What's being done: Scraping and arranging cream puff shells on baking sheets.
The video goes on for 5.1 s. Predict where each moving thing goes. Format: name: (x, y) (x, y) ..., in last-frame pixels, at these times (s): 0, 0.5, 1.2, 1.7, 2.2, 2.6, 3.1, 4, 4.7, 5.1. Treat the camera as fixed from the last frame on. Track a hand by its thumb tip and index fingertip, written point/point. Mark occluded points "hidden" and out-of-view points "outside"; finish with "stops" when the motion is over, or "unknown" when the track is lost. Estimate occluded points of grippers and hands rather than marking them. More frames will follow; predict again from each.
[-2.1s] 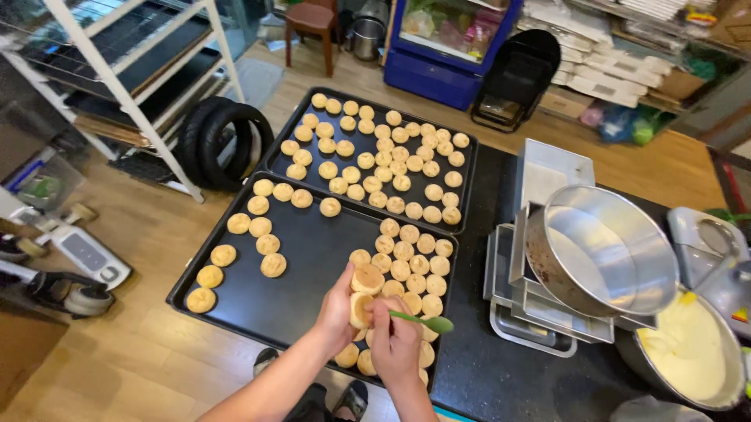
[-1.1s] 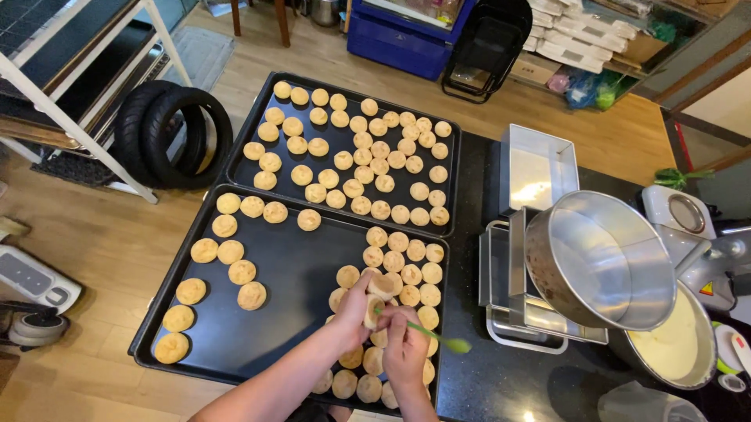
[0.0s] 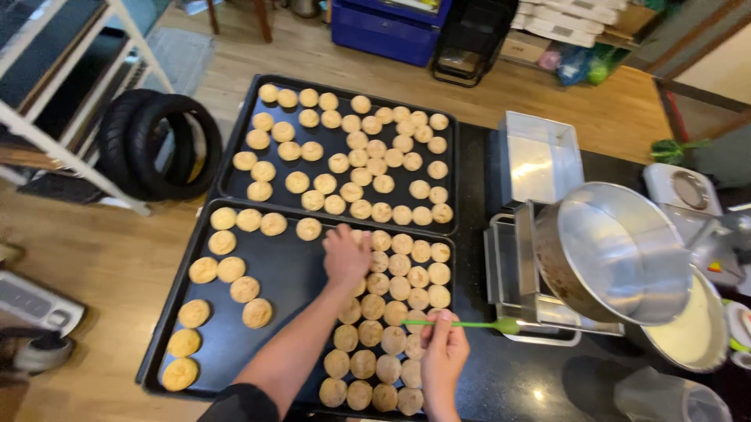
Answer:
green plastic spoon: (469, 325) (469, 323) (433, 303) (447, 355) (467, 377) (399, 392) (386, 332) (429, 333) (436, 335) (461, 365)
round golden puff shell: (244, 290) (273, 293) (317, 299) (367, 327) (348, 325) (338, 324) (330, 337) (311, 363) stops
round golden puff shell: (257, 313) (279, 320) (316, 332) (370, 399) (359, 396) (349, 406) (346, 417) outside stops
round golden puff shell: (184, 342) (184, 342) (184, 342) (184, 342) (184, 342) (184, 342) (184, 342) (189, 341) (330, 343) (351, 357)
round golden puff shell: (180, 374) (180, 374) (180, 374) (180, 374) (180, 374) (180, 374) (180, 374) hidden (330, 374) (345, 389)
left hand: (367, 236)/(348, 234) (294, 283)/(265, 259) (307, 290)/(315, 282) (349, 314)/(383, 311) (328, 314)/(354, 306) (314, 320)/(339, 309) (314, 328)/(326, 315) (222, 342)/(182, 331) (305, 319)/(336, 312) (334, 325)/(361, 322)
right hand: (446, 315)/(427, 321) (447, 315)/(428, 326) (405, 303)/(387, 312) (399, 340)/(385, 342) (423, 363)/(404, 376) (354, 381)/(348, 383) (355, 349)/(347, 357) (404, 333)/(390, 337) (401, 331)/(383, 337) (412, 353)/(396, 359)

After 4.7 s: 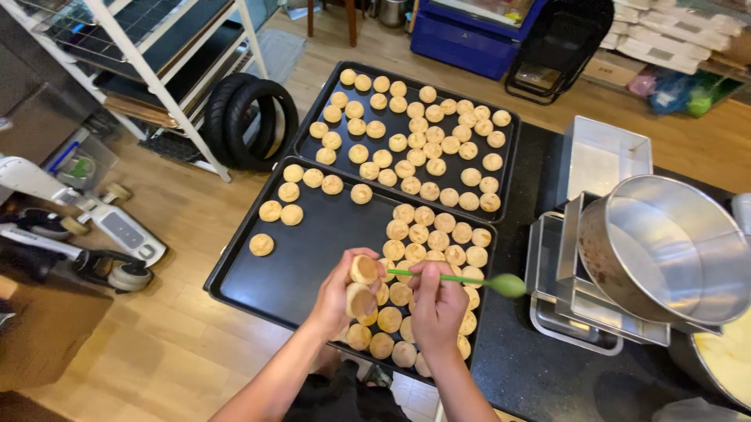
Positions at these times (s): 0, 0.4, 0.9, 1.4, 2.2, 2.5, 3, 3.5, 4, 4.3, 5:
green plastic spoon: (460, 279) (477, 298) (467, 282) (459, 277) (411, 298) (428, 310) (425, 285) (454, 274) (467, 278) (460, 275) (441, 272)
round golden puff shell: (365, 270) (382, 271) (401, 277) (393, 272) (371, 267) (374, 261) (378, 269) (351, 243) (364, 258) stops
round golden puff shell: (360, 301) (372, 305) (381, 311) (380, 304) (362, 298) (366, 290) (372, 295) (362, 285) (353, 275) stops
round golden puff shell: (291, 215) (291, 215) (291, 215) (291, 215) (291, 215) (291, 215) (291, 215) (291, 215) (293, 212) (294, 210) (391, 244)
round golden puff shell: (270, 211) (270, 211) (270, 211) (270, 211) (270, 211) (270, 211) (270, 211) (270, 211) (270, 211) (296, 227) (383, 282)
left hand: (347, 252)/(374, 253) (371, 254)/(394, 258) (388, 261)/(414, 269) (382, 258)/(402, 265) (358, 253)/(384, 260) (359, 247)/(381, 251) (362, 255)/(380, 258) (359, 239)/(344, 240) (325, 216)/(294, 197) (312, 222)/(289, 201) (387, 236)/(409, 248)
right hand: (429, 268)/(411, 273) (434, 278)/(420, 283) (437, 273)/(418, 280) (433, 267)/(412, 273) (372, 295)/(366, 301) (387, 294)/(375, 298) (389, 282)/(376, 297) (431, 266)/(415, 271) (442, 274)/(428, 280) (433, 272)/(419, 279) (402, 255)/(395, 259)

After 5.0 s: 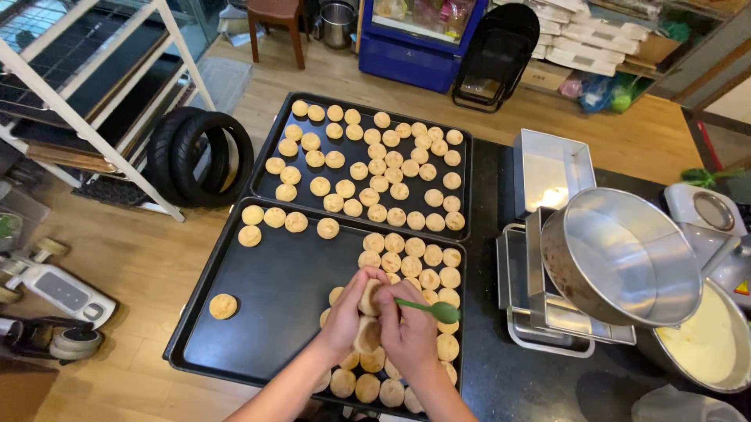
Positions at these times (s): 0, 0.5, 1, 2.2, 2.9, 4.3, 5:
green plastic spoon: (422, 307) (442, 315) (427, 325) (430, 301) (420, 301) (453, 313) (431, 350)
round golden puff shell: (371, 298) (386, 307) (379, 296) (358, 246) (353, 252) stops
round golden puff shell: (367, 334) (382, 342) (376, 330) hidden (350, 272) stops
round golden puff shell: (252, 215) (252, 215) (252, 215) (252, 215) (272, 234) (381, 295) (371, 285)
round golden puff shell: (249, 236) (249, 236) (249, 236) (249, 236) hidden (382, 335) (370, 321)
left hand: (363, 274)/(386, 282) (377, 284)/(399, 298) (362, 272)/(387, 283) (372, 241)/(352, 242) (285, 237)/(263, 225) (367, 281)/(393, 284) (355, 271)/(377, 269)
right hand: (381, 295)/(375, 300) (402, 304)/(390, 310) (388, 322)/(380, 327) (405, 302)/(395, 310) (395, 303)/(384, 311) (413, 296)/(397, 303) (387, 324)/(378, 327)

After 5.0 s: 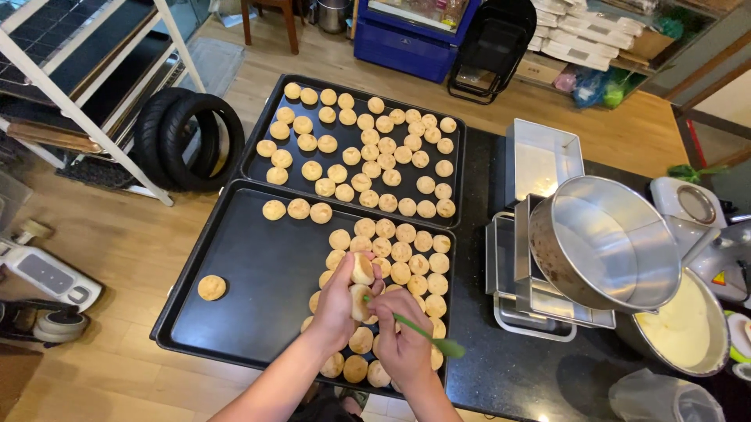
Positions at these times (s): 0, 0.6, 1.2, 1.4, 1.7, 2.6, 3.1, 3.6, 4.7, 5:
green plastic spoon: (419, 331) (436, 294) (467, 310) (459, 303) (432, 286) (421, 284) (424, 270) (455, 313) (445, 375) (423, 344)
round golden puff shell: (363, 268) (358, 235) (352, 221) stops
round golden puff shell: (360, 301) (321, 293) (291, 287) (284, 285) (284, 302) (287, 349) stops
round golden puff shell: (273, 210) (273, 210) (273, 210) (273, 210) (273, 210) (290, 236) (358, 278) (382, 309) (370, 311) (364, 305)
round golden puff shell: (211, 287) (211, 287) (211, 287) (211, 287) (211, 287) (287, 302) (351, 314) (367, 346) (367, 347) (362, 338)
left hand: (347, 254)/(369, 253) (361, 229)/(357, 232) (326, 230)/(320, 231) (307, 277)/(300, 283) (296, 308)/(279, 301) (296, 235)/(291, 233) (345, 264)/(376, 264) (372, 290)/(405, 288) (355, 300)/(378, 291) (350, 296)/(370, 288)
right hand: (376, 305)/(368, 308) (406, 281)/(393, 280) (443, 301)/(428, 304) (434, 295)/(421, 299) (408, 283)/(396, 287) (393, 279)/(382, 280) (385, 266)/(372, 278) (415, 304)/(394, 312) (396, 356)/(382, 361) (383, 340)/(372, 350)

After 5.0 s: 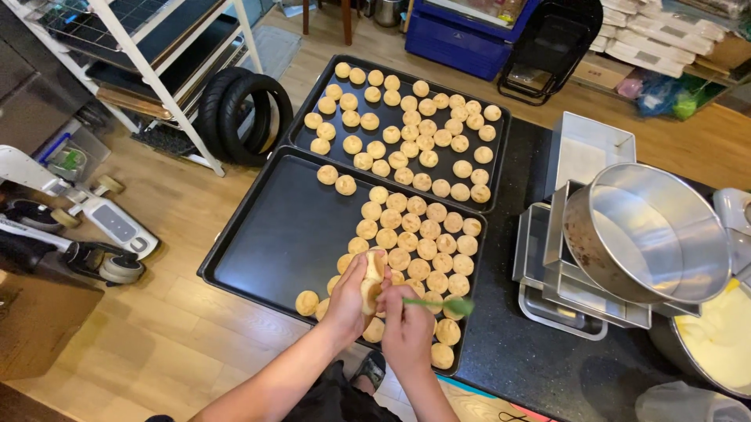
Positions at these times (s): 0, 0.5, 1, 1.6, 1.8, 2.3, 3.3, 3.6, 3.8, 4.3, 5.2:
green plastic spoon: (428, 304) (429, 284) (447, 277) (428, 246) (431, 229) (417, 258) (420, 265) (451, 282) (425, 264) (436, 268) (416, 270)
round golden puff shell: (375, 265) (332, 259) (322, 268) stops
round golden puff shell: (371, 294) (336, 290) (311, 288) stops
round golden puff shell: (345, 184) (345, 184) (345, 184) (346, 195) (361, 209) (380, 232) (375, 235) (374, 230) (380, 232) (378, 228) (372, 238)
round golden puff shell: (327, 175) (327, 175) (325, 179) (341, 222) (355, 241) (374, 267) (368, 265) (369, 261) (372, 264) (374, 257) (365, 265)
left hand: (363, 256)/(383, 251) (335, 261)/(326, 250) (335, 201)/(340, 168) (335, 184)/(346, 188) (347, 190)/(369, 197) (370, 221)/(387, 225) (363, 221)/(381, 234) (360, 216)/(376, 226) (365, 219)/(383, 228) (362, 215)/(386, 234) (354, 222)/(379, 245)
right hand: (390, 295)/(378, 304) (412, 273)/(392, 278) (430, 263)/(411, 265) (402, 234)/(390, 233) (401, 208)/(387, 213) (387, 231)/(382, 235) (387, 252)/(376, 259) (412, 261)/(396, 270) (389, 252)/(375, 261) (404, 254)/(388, 257) (388, 256)/(375, 260)

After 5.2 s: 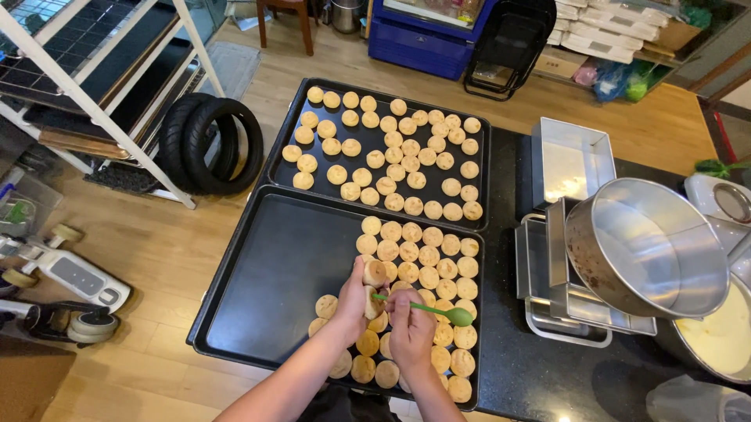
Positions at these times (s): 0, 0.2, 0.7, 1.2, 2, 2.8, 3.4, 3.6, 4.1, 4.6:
green plastic spoon: (431, 309) (443, 304) (442, 297) (451, 292) (443, 280) (433, 232) (484, 250) (449, 287) (434, 272) (443, 280)
round golden puff shell: (375, 273) (351, 259) (339, 259) stops
round golden puff shell: (372, 302) (352, 286) (339, 281) (328, 276) (332, 285) stops
round golden puff shell: (303, 181) (303, 181) (303, 181) (303, 181) hidden (360, 269) (375, 285) (377, 284) (378, 297) hidden
round golden puff shell: (337, 175) (337, 175) (337, 175) (337, 175) (302, 160) (373, 234) (385, 252) (390, 253) (386, 267) (340, 220)
left hand: (355, 258)/(383, 279) (338, 249)/(348, 255) (355, 259)/(326, 243) (339, 273)/(325, 263) (314, 178)/(304, 149) (362, 217)/(393, 213) (370, 238)/(397, 234) (372, 239)/(400, 233) (370, 254)/(398, 249) (347, 219)/(333, 215)
right hand: (400, 297)/(386, 302) (418, 293)/(401, 296) (415, 290)/(401, 296) (425, 284)/(414, 289) (417, 273)/(405, 279) (393, 222)/(381, 228) (452, 245)/(431, 252) (404, 280)/(392, 290) (402, 276)/(387, 292) (419, 275)/(402, 282)

